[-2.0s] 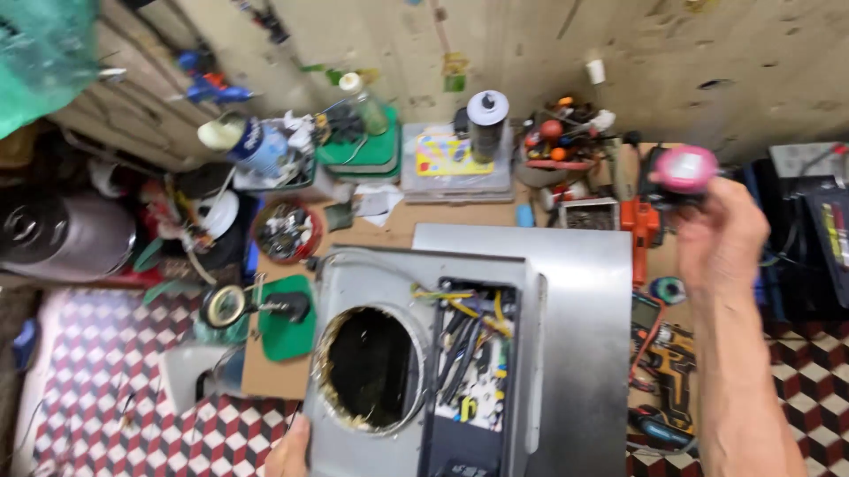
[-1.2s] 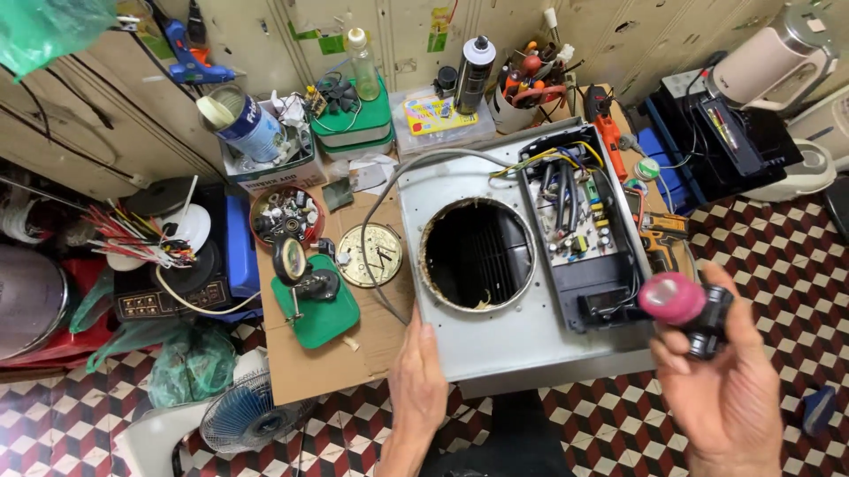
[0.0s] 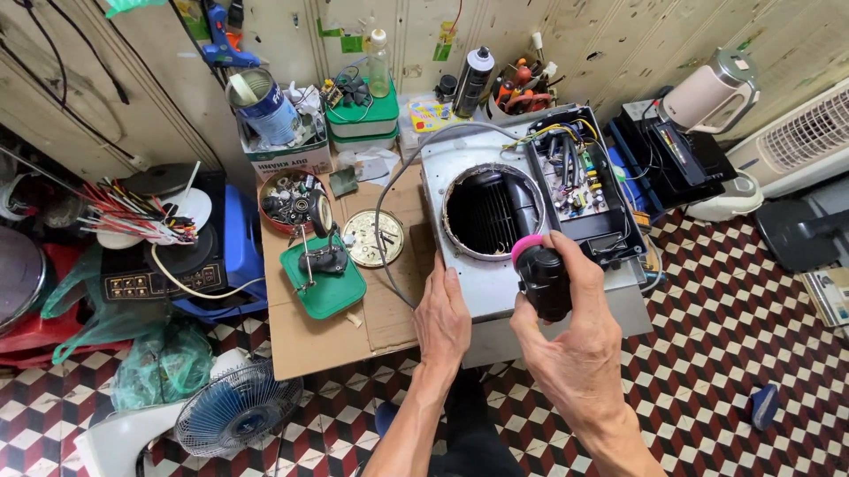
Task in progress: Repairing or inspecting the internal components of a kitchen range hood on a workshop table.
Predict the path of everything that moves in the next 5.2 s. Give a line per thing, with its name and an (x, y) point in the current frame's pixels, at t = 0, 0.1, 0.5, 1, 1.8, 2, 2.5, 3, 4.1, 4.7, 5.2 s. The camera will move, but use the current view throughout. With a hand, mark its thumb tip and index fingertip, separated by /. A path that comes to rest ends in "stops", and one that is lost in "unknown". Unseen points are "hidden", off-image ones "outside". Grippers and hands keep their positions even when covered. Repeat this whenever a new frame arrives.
black flashlight with pink rim: (541, 276) (537, 281) (561, 315) (611, 386) (622, 346) (616, 361) (612, 304) (581, 232) (535, 219) (533, 200) (520, 189)
left hand: (447, 272)/(440, 249) (447, 271)/(438, 250) (449, 273)/(440, 252) (457, 278)/(447, 255) (463, 277)/(455, 254) (458, 275)/(451, 254) (463, 277)/(452, 251) (470, 283)/(446, 253) (468, 292)/(440, 245) (465, 277)/(440, 241) (463, 283)/(442, 240)
right hand: (524, 299)/(560, 233) (519, 304)/(554, 241) (537, 344)/(579, 284) (602, 406)/(640, 378) (588, 369)/(652, 312) (581, 384)/(640, 326) (588, 326)/(639, 265) (563, 247)/(607, 193) (520, 244)/(556, 194) (519, 211)/(547, 171) (506, 204)/(533, 163)

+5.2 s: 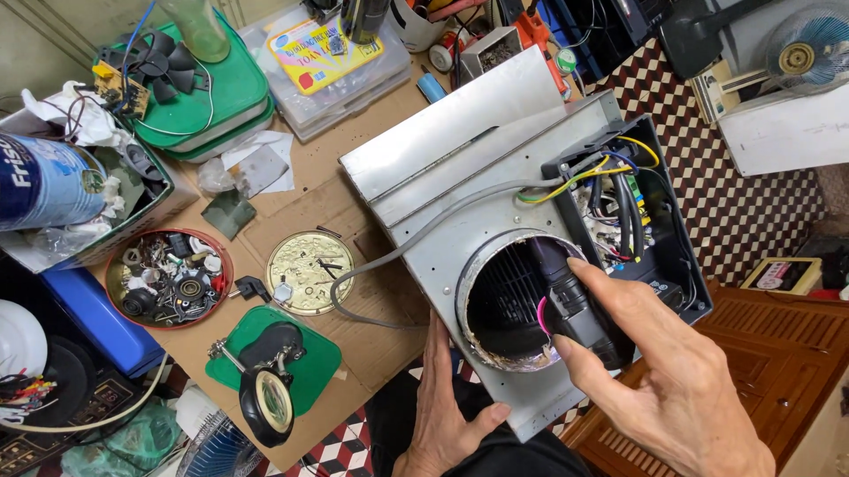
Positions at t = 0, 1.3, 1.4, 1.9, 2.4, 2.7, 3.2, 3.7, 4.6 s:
black flashlight with pink rim: (581, 318) (565, 303) (564, 301) (603, 297) (637, 314) (632, 369) (651, 463) (644, 467) (744, 409)
left hand: (507, 406)/(437, 314) (507, 418)/(439, 312) (508, 417)/(439, 309) (516, 415)/(439, 310) (530, 414)/(457, 317) (531, 426)/(458, 326) (526, 429)/(467, 345) (523, 425)/(458, 345) (547, 417)/(468, 392)
right hand: (566, 346)/(584, 262) (552, 335)/(567, 251) (550, 335)/(567, 252) (586, 322)/(613, 245) (611, 344)/(640, 273) (615, 402)/(677, 341) outside/(690, 444) outside/(681, 447) (704, 430)/(757, 337)

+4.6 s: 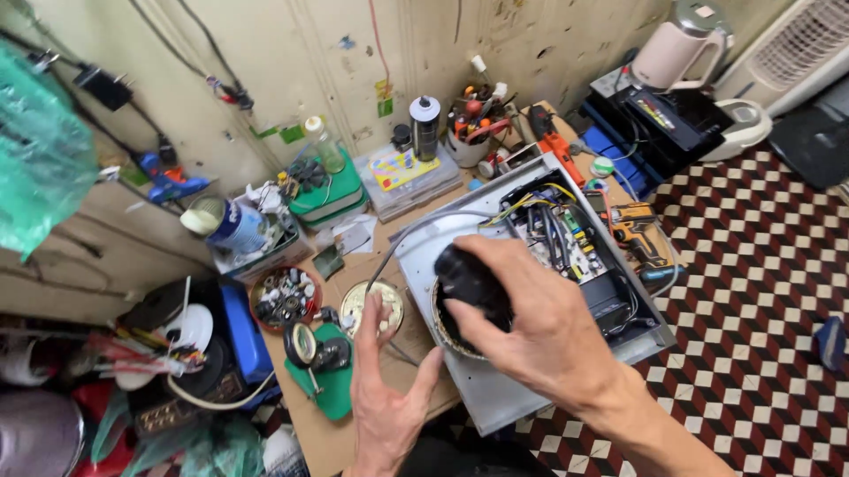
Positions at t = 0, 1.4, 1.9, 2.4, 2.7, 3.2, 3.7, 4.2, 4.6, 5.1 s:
black flashlight with pink rim: (471, 284) (356, 183) (407, 174) (396, 160) (415, 272) (466, 341) (447, 332) (451, 350) (450, 347) (477, 332)
left hand: (435, 354)/(368, 299) (361, 183)/(365, 176) (411, 173)/(414, 175) (405, 178)/(397, 143) (409, 297)/(426, 222) (462, 373)/(472, 316) (449, 310)/(463, 279) (444, 321)/(445, 321) (437, 315)/(440, 317) (447, 315)/(446, 304)

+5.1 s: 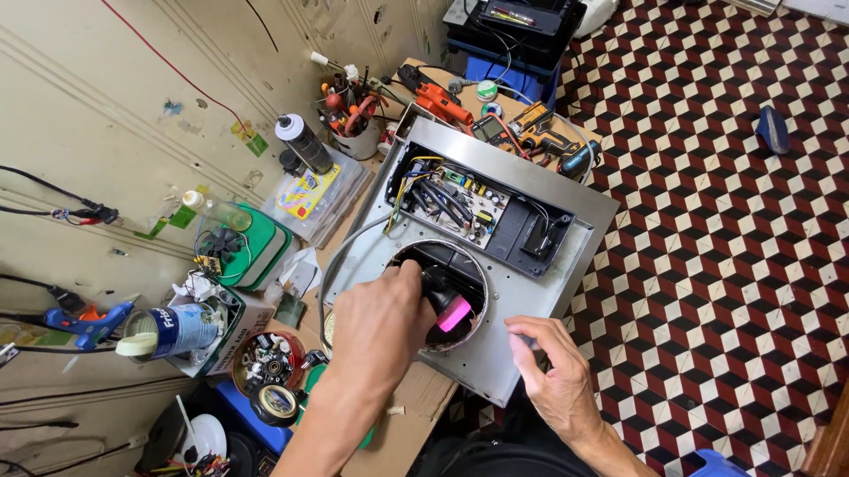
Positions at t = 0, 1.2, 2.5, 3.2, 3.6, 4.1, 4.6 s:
black flashlight with pink rim: (443, 299) (518, 354) (502, 334) (491, 325) (483, 330) (490, 336) (479, 349)
left hand: (409, 300)/(402, 292) (351, 332)/(333, 312) (463, 318)/(460, 276) (470, 321)/(456, 289) (473, 323)/(458, 313) (428, 345)/(418, 316) (354, 330)/(319, 301)
right hand: (514, 343)/(511, 330) (507, 362)/(523, 317) (487, 342)/(506, 303) (475, 331)/(493, 293) (467, 339)/(485, 295) (474, 344)/(493, 306) (460, 362)/(476, 325)

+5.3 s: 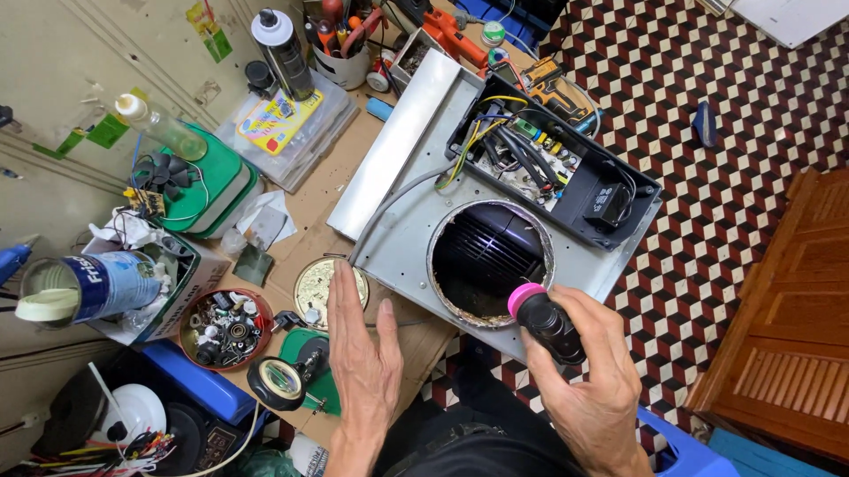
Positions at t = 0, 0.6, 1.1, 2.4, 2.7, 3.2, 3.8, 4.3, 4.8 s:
black flashlight with pink rim: (547, 322) (524, 315) (517, 315) (524, 313) (517, 318) (528, 322) (532, 320) (539, 318) (544, 313)
left hand: (386, 305)/(342, 265) (387, 306)/(348, 263) (390, 303)/(350, 259) (414, 304)/(351, 263) (414, 305)/(347, 265) (416, 306)/(354, 266) (414, 304)/(357, 262) (461, 290)/(470, 252) (444, 307)/(438, 291)
right hand: (523, 334)/(551, 295) (505, 327)/(532, 291) (503, 335)/(522, 294) (508, 337)/(523, 295) (500, 345)/(517, 301) (508, 343)/(526, 303) (515, 342)/(534, 302) (520, 340)/(541, 297) (523, 331)/(546, 285)

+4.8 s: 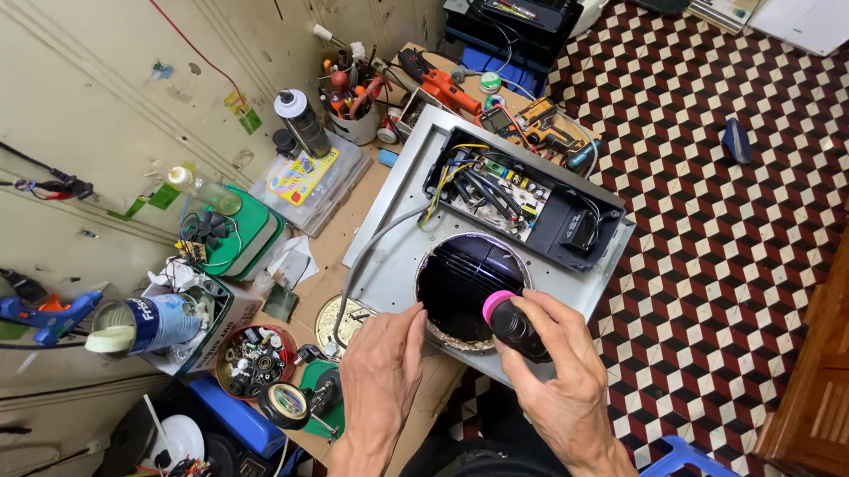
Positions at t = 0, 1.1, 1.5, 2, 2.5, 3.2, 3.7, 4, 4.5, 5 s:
black flashlight with pink rim: (516, 325) (520, 313) (521, 311) (520, 311) (521, 311) (526, 304) (527, 304) (528, 303) (533, 304) (525, 309)
black slatted blower wheel: (474, 277) (477, 268) stops
left hand: (425, 320)/(419, 305) (462, 299)/(461, 284) (466, 303)/(461, 290) (471, 305)/(462, 290) (476, 307)/(462, 296) (480, 305)/(470, 265) (482, 308)/(465, 284) (489, 305)/(477, 274) (494, 309)/(470, 302) (428, 310)/(419, 281)
right hand: (498, 342)/(517, 298) (505, 336)/(521, 289) (507, 333)/(521, 286) (505, 332)/(520, 286) (505, 331)/(523, 281) (508, 322)/(528, 277) (509, 322)/(529, 276) (510, 323)/(532, 275) (513, 322)/(536, 276) (506, 325)/(526, 281)

